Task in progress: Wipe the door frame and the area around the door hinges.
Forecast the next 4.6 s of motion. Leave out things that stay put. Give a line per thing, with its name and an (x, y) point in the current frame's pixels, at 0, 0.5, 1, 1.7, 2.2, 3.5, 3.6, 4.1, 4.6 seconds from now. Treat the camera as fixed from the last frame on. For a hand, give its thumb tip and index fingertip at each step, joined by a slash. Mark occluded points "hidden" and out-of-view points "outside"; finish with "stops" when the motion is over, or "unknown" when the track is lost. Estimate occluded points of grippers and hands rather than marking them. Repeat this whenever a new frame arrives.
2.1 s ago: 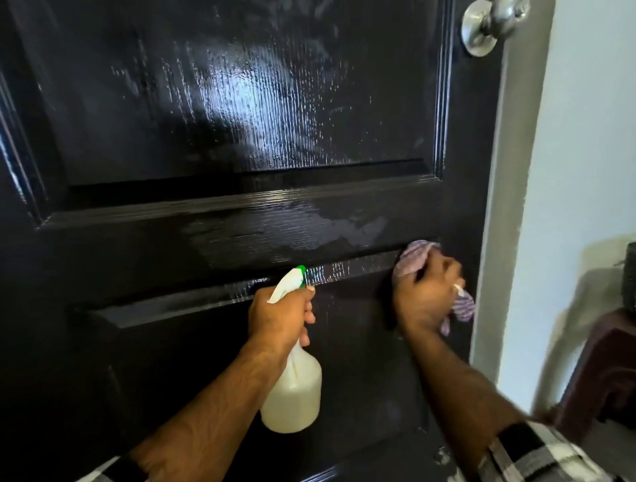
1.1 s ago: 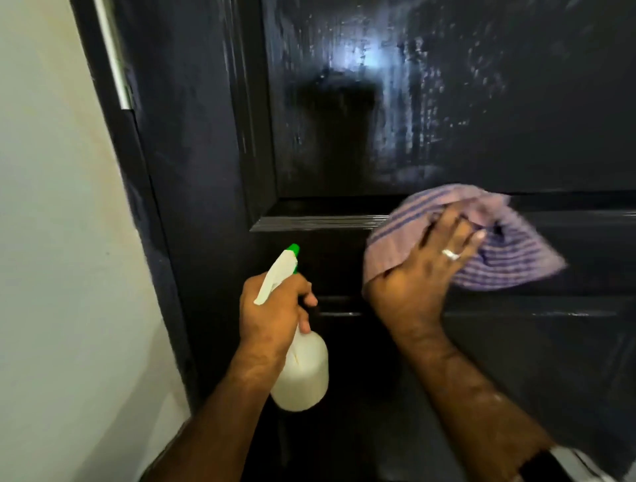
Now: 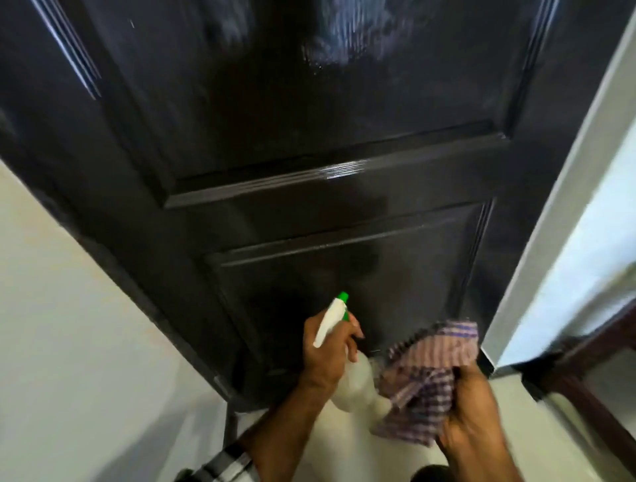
white spray bottle with green nozzle: (348, 363) (302, 358) (249, 328) (172, 333) (252, 251) outside outside outside hidden
pink and purple checked cloth: (425, 378) (364, 353) (321, 274) (214, 297) (356, 267) outside outside outside outside
dark panelled door with silver knob: (318, 109) (318, 109) (318, 109) (318, 109) (318, 109) (318, 109) (318, 109) outside outside
left hand: (357, 329)/(353, 335) (297, 321)/(296, 316) (251, 289)/(240, 291) (166, 300)/(174, 304) (279, 177)/(279, 216) outside outside outside outside
right hand: (449, 344)/(401, 343) (373, 317)/(352, 318) (329, 261)/(336, 246) (233, 289)/(227, 272) (392, 266)/(376, 229) outside outside outside outside

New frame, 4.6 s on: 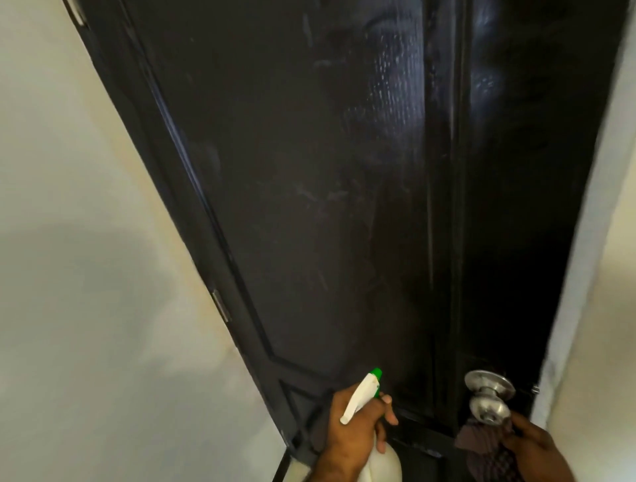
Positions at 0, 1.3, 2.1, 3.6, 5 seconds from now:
white spray bottle with green nozzle: (377, 449) outside outside outside outside
pink and purple checked cloth: (487, 449) outside outside outside outside
dark panelled door with silver knob: (338, 224) (138, 429) (138, 429) (205, 449) (214, 385)
left hand: (384, 403)/(389, 407) outside outside outside outside
right hand: (497, 450)/(485, 416) outside outside outside outside

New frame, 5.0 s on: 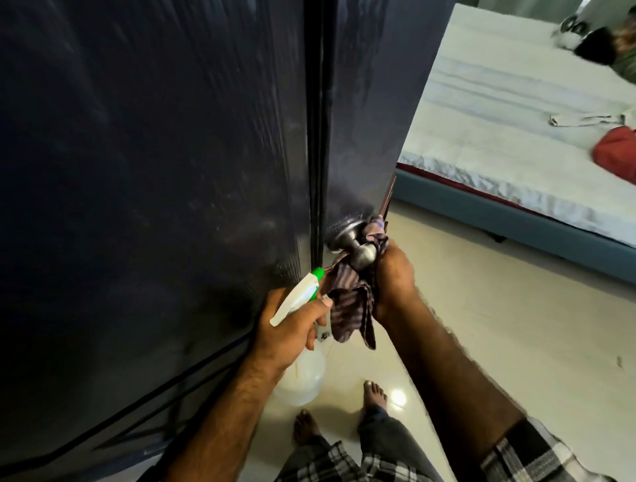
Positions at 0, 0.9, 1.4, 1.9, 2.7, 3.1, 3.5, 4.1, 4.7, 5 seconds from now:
white spray bottle with green nozzle: (303, 353) (303, 341) (309, 343) (315, 330) (308, 327) (306, 331) (311, 327) (337, 334) (336, 331) (347, 334)
pink and purple checked cloth: (356, 288) (354, 263) (355, 251) (363, 282) (356, 275) (365, 278) (373, 264) (365, 289) (365, 243) (396, 245)
dark panelled door with silver knob: (179, 189) (156, 193) (168, 211) (161, 211) (157, 190) (163, 197) (180, 183) (127, 190) (127, 181) (106, 180)
left hand: (328, 298)/(311, 303) (324, 287)/(312, 286) (333, 284)/(319, 278) (337, 272)/(320, 266) (331, 272)/(320, 271) (329, 275)/(320, 282) (329, 271)/(315, 275) (327, 274)/(331, 276) (327, 269)/(304, 268) (342, 284)/(323, 284)
right hand: (372, 230)/(356, 240) (367, 234)/(367, 240) (343, 265)/(353, 239) (371, 233)/(356, 243) (365, 230)/(345, 234) (378, 235)/(359, 240) (371, 273)/(365, 241) (371, 270)/(361, 253) (367, 233)/(357, 234) (394, 229)/(385, 217)

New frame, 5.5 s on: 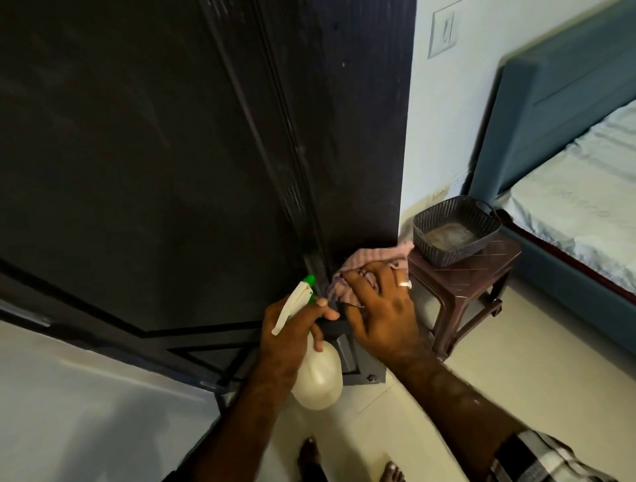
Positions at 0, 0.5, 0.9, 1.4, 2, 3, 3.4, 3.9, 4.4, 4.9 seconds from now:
white spray bottle with green nozzle: (314, 356) (288, 351) (279, 337) (272, 325) (268, 331) (263, 317) (274, 315) (284, 295) (283, 290) (263, 293)
pink and purple checked cloth: (368, 270) (365, 214) (361, 165) (346, 206) (345, 239) (341, 233) (365, 219) (344, 236) (348, 216) (342, 244)
dark panelled door with silver knob: (189, 179) (189, 172) (172, 146) stops
left hand: (322, 303)/(322, 305) (293, 302)/(294, 301) (286, 290)/(288, 294) (285, 278)/(283, 280) (279, 282)/(281, 288) (276, 270)/(274, 277) (288, 268)/(284, 271) (299, 244)/(293, 244) (299, 240)/(291, 238) (276, 242)/(274, 242)
right hand: (346, 297)/(349, 271) (345, 250)/(353, 224) (349, 186)/(366, 158) (350, 212)/(355, 194) (363, 216)/(354, 221) (349, 210)/(355, 213) (347, 245)/(332, 219) (351, 212)/(349, 231) (337, 241)/(334, 216) (358, 216)/(344, 223)

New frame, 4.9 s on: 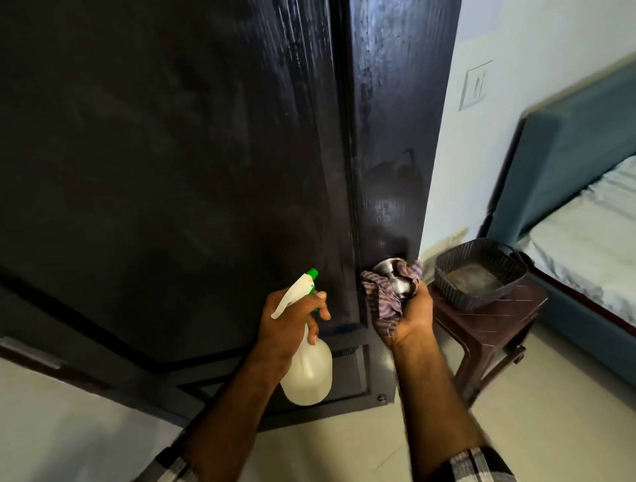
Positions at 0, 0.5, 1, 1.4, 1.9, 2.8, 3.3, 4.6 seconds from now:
white spray bottle with green nozzle: (306, 350) (324, 341) (335, 351) (321, 350) (345, 352) (345, 308) (328, 179) outside
pink and purple checked cloth: (388, 296) (395, 285) (391, 288) (422, 316) (436, 321) (393, 233) outside outside
left hand: (320, 293)/(318, 293) (333, 284)/(327, 282) (344, 290)/(334, 286) (331, 288)/(319, 284) (358, 291)/(352, 289) (357, 239)/(352, 244) (345, 70)/(350, 99) outside
right hand: (404, 267)/(391, 274) (382, 303)/(389, 279) (391, 284)/(394, 278) (420, 310)/(420, 295) (421, 315)/(427, 289) (383, 245)/(391, 214) (387, 46)/outside outside

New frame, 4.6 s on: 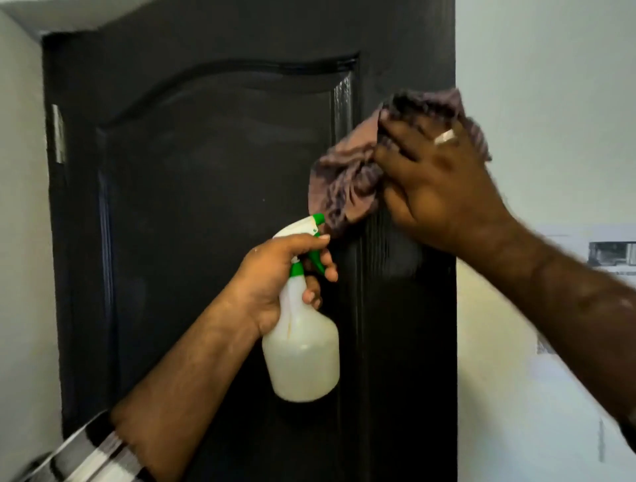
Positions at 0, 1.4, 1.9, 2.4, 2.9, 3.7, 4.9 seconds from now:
white spray bottle with green nozzle: (299, 328) (235, 282) (172, 295) (142, 246) (143, 166) (88, 168) (45, 230)
pink and purple checked cloth: (378, 154) (356, 127) (278, 205) (233, 232) (228, 32) (170, 77) (128, 193)
left hand: (331, 240)/(327, 257) (269, 203)/(262, 220) (208, 224)/(205, 234) (171, 182)/(165, 193) (149, 108)/(146, 119) (96, 114)/(96, 123) (65, 175)/(62, 182)
right hand: (389, 177)/(380, 142) (345, 130)/(358, 103) (280, 217)/(274, 195) (235, 221)/(228, 201) (205, 44)/(226, 24) (163, 83)/(172, 59) (133, 209)/(123, 190)

